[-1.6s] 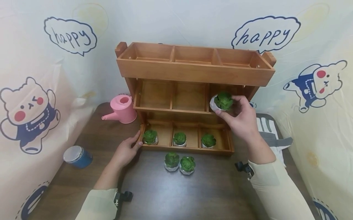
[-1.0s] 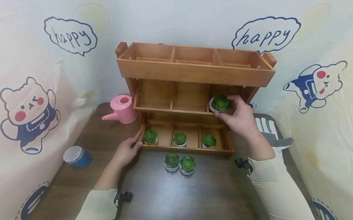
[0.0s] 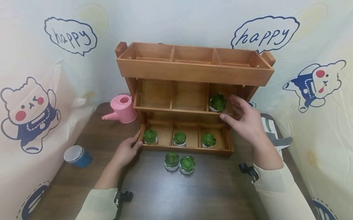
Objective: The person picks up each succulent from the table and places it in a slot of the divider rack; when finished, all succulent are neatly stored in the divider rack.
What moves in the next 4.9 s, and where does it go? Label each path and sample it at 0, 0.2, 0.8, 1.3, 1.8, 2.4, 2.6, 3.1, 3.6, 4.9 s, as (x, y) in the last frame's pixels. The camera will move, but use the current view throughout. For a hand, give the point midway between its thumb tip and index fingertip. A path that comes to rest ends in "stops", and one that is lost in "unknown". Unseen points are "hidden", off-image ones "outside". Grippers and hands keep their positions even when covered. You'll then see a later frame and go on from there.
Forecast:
right hand: (221, 106) (224, 108) (221, 118) (213, 126) (203, 134) (191, 148) (187, 153) (181, 162) stops

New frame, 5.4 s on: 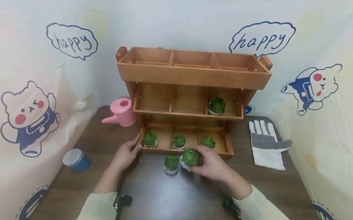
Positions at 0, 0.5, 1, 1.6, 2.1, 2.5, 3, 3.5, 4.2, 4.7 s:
green succulent in white pot: (189, 159) (187, 153) (186, 140) (185, 129) (184, 119) (183, 110) (182, 103) stops
right hand: (183, 159) (181, 154) (181, 140) (179, 129) (179, 119) (178, 111) (178, 104) (177, 106) (184, 109) (188, 114)

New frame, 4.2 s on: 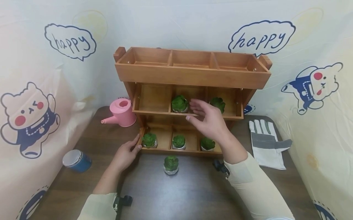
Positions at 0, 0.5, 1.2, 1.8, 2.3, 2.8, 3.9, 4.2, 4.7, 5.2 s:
green succulent in white pot: (171, 165) (171, 165) (171, 165) (171, 165) (171, 165) (171, 165) (170, 166) (168, 165) (164, 159) (159, 150)
right hand: (183, 109) (187, 114) (185, 129) (178, 144) (171, 155) (168, 161) (163, 165) (161, 164) (156, 158) (152, 149)

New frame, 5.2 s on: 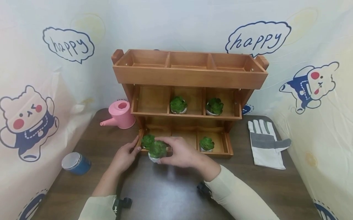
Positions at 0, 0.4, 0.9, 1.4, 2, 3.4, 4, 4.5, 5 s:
green succulent in white pot: (157, 151) (152, 143) (149, 134) (144, 119) (141, 106) (143, 104) stops
right hand: (151, 150) (146, 143) (143, 133) (139, 119) (136, 106) (141, 105) (148, 113) (154, 124) (165, 135)

